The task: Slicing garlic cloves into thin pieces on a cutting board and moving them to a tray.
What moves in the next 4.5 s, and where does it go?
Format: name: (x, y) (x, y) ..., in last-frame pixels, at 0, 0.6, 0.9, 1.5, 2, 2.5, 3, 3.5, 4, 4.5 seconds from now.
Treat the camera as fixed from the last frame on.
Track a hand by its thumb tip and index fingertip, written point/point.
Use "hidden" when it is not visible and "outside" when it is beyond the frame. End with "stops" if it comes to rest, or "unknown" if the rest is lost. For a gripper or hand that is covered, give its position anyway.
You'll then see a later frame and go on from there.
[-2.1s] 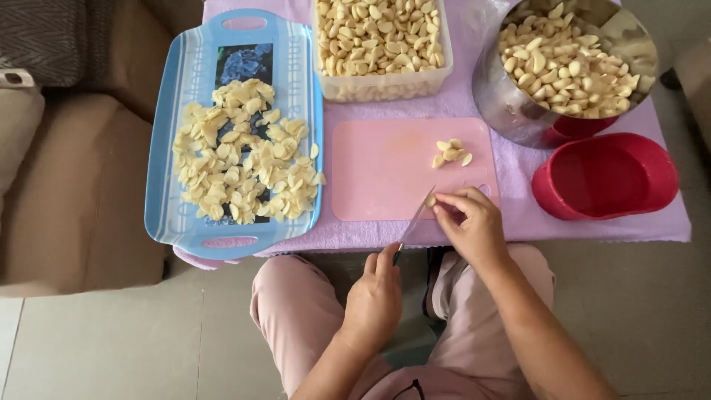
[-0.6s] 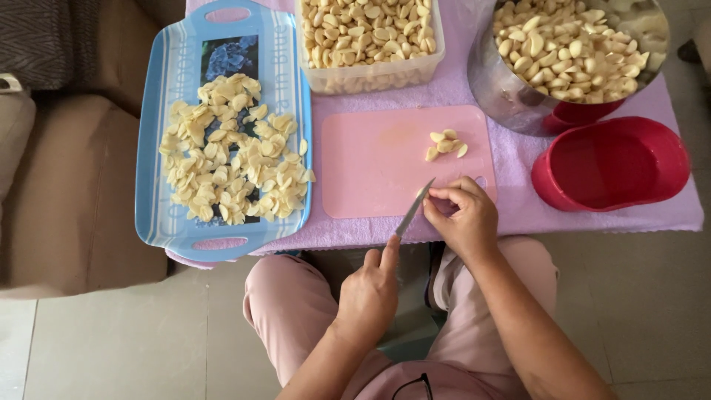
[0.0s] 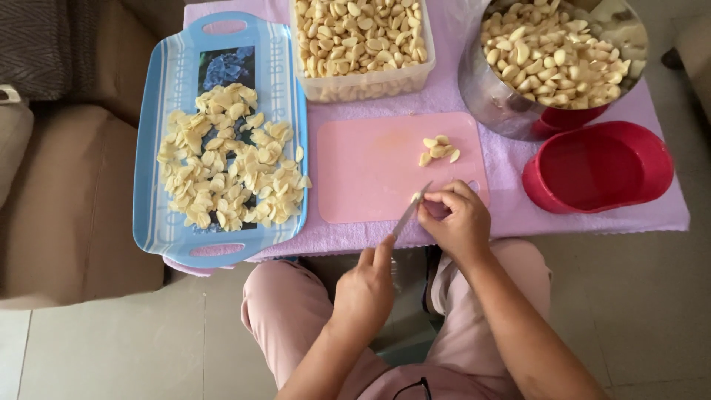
small knife with dark handle: (407, 217) (405, 222) (408, 214) (404, 225) (402, 227) (406, 215) (399, 232) (403, 225) (406, 215) (400, 230)
left hand: (376, 270)/(387, 237) (371, 279)/(384, 245) (377, 271)/(390, 235) (379, 275)/(384, 248) (367, 284)/(382, 248) (376, 271)/(390, 238) (376, 280)/(380, 256) (367, 287)/(383, 248) (379, 273)/(391, 240) (368, 287)/(379, 253)

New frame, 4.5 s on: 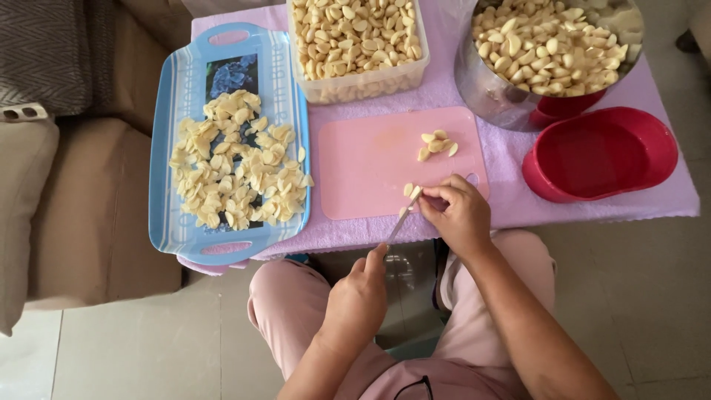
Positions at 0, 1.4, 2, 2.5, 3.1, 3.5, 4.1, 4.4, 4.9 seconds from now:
small knife with dark handle: (399, 224) (400, 225) (402, 220) (401, 214) (396, 228) (399, 226) (406, 208) (397, 221) (398, 226)
left hand: (369, 281)/(379, 248) (373, 278)/(380, 249) (369, 276)/(383, 243) (379, 266)/(390, 234) (368, 280)/(379, 249) (367, 281)/(382, 246) (381, 262)/(393, 231) (368, 277)/(380, 244) (370, 285)/(381, 246)

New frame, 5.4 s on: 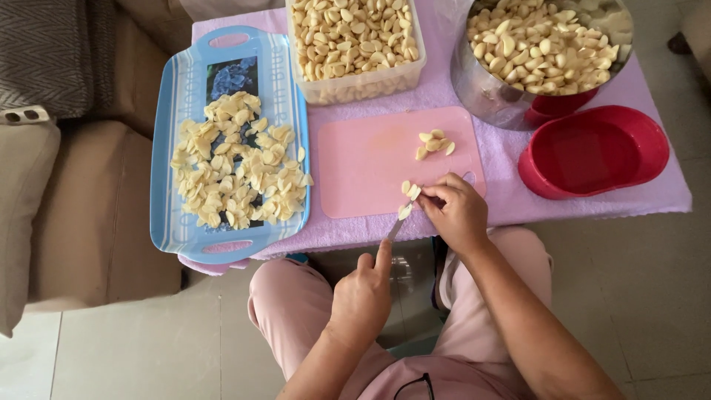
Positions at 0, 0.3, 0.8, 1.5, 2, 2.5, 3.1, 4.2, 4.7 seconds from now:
small knife with dark handle: (398, 224) (398, 225) (389, 223) (361, 210) (368, 215) (377, 215) (387, 220) (385, 220) (391, 222)
peeled garlic clove: hidden hidden hidden hidden (408, 166) (406, 183) stops
left hand: (368, 280)/(383, 242) (371, 277)/(383, 243) (374, 268)/(375, 245) (340, 236)/(350, 221) (350, 245)/(355, 228) (363, 253)/(363, 232) (372, 261)/(374, 238) (372, 259)/(373, 238) (374, 263)/(378, 240)
right hand: (420, 197)/(423, 191) (420, 197)/(422, 191) (418, 192)/(425, 184) (445, 173)/(444, 158) (415, 168)/(411, 164) (411, 188)/(412, 174) (409, 190)/(411, 185) (410, 188)/(410, 184) (413, 187)/(414, 188)

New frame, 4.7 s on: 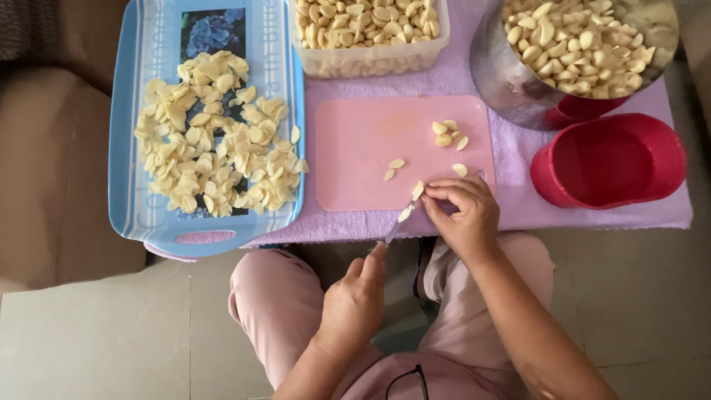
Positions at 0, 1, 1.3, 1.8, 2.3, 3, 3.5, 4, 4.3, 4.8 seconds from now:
small knife with dark handle: (396, 227) (401, 211) (402, 217) (399, 223) (401, 213) (396, 223) (407, 204) (399, 210) (399, 220) (406, 207)
left hand: (374, 270)/(380, 246) (377, 258)/(388, 230) (370, 266)/(386, 234) (361, 278)/(380, 240) (374, 258)/(383, 234) (363, 268)/(377, 239) (379, 249)/(392, 222) (383, 249)/(388, 230) (372, 263)/(380, 241) (373, 254)/(388, 226)

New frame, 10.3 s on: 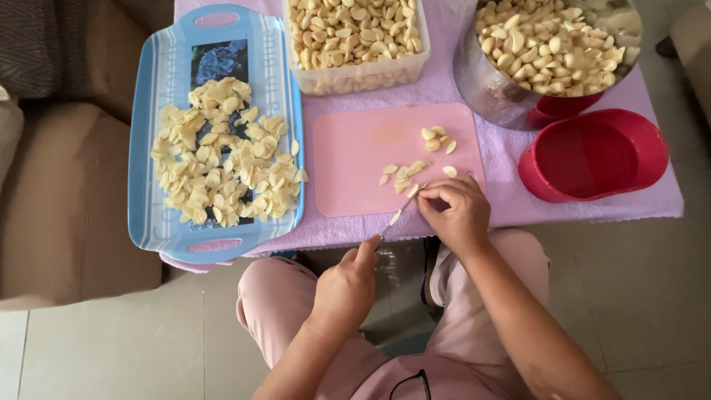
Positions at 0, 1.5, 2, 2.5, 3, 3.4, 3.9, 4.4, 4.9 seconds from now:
small knife with dark handle: (393, 221) (398, 214) (401, 206) (394, 198) (364, 209) (375, 215) (377, 216) (382, 226) (380, 226)
peeled garlic clove: hidden hidden hidden hidden (405, 173) (403, 193) (405, 192) (406, 201) (409, 198)
small bunch of garlic slices: (401, 174) (401, 174) (401, 174) (398, 176) (371, 178) stops
left hand: (369, 261)/(374, 240) (376, 252)/(381, 234) (380, 247)/(385, 229) (382, 227)/(386, 214) (353, 240)/(355, 224) (361, 252)/(364, 235) (363, 253)/(366, 238) (366, 263)/(370, 247) (364, 263)/(368, 247)
right hand: (421, 192)/(423, 197) (417, 196)/(419, 195) (416, 194)/(420, 193) (436, 177)/(438, 176) (404, 174)/(405, 165) (404, 199)/(403, 193) (408, 199)/(406, 190) (407, 208)/(410, 199) (415, 209)/(406, 185)

